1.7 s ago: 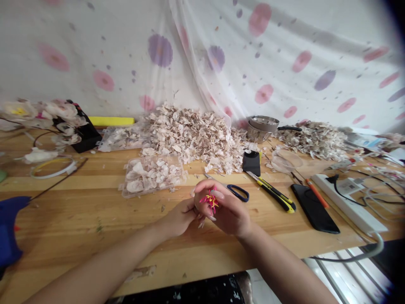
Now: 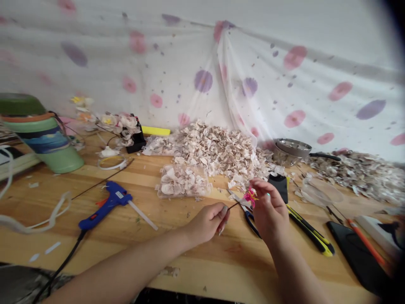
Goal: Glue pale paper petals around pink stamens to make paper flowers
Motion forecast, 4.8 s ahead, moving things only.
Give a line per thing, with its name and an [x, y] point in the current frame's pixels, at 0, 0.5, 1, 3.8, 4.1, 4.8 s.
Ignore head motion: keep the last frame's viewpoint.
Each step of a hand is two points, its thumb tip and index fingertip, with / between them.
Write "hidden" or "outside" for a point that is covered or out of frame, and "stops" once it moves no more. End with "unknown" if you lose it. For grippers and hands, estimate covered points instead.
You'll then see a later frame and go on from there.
pink stamen flower on a wire stem: [247, 198] [271, 197] [253, 200] [237, 205] stops
blue hot glue gun: [111, 201] [111, 201] [114, 194] [141, 170] stops
bare brown wire stem: [103, 181] [103, 181] [103, 181] [103, 181] [103, 181] [109, 173]
left hand: [228, 207]/[223, 222] [168, 208]/[170, 198] [103, 206]/[107, 207] [124, 190]/[121, 184] [103, 182]/[99, 178] [106, 168]/[103, 164]
right hand: [261, 198]/[254, 187] [243, 195]/[232, 200] [231, 201]/[221, 213] [219, 212]/[216, 225] stops

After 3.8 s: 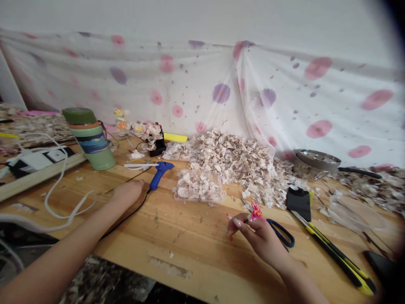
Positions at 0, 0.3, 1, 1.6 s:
bare brown wire stem: [132, 179] [132, 179] [135, 172] [123, 169]
left hand: [145, 189]/[143, 184] [130, 180]/[126, 176] [133, 169]/[130, 165] [120, 168]/[116, 165]

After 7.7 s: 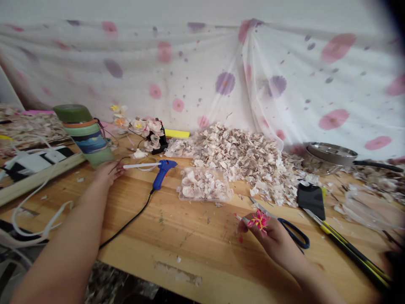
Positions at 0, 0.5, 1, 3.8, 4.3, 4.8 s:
pink stamen flower on a wire stem: [258, 222] [257, 225] [255, 225] hidden hidden [323, 286]
bare brown wire stem: [118, 164] [113, 162] [108, 161] [131, 170] stops

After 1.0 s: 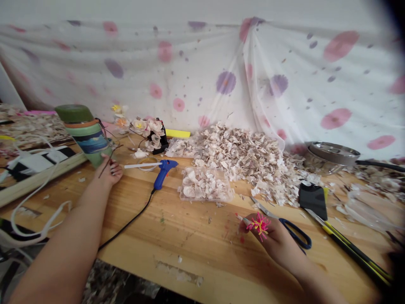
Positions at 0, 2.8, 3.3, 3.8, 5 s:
pink stamen flower on a wire stem: [257, 225] hidden hidden [327, 288] [208, 245]
bare brown wire stem: [109, 160] [132, 170] stops
left hand: [112, 153]/[118, 153] [130, 156]/[125, 166] [123, 156]/[119, 158] [121, 151]/[117, 145] [204, 276]/[212, 252]

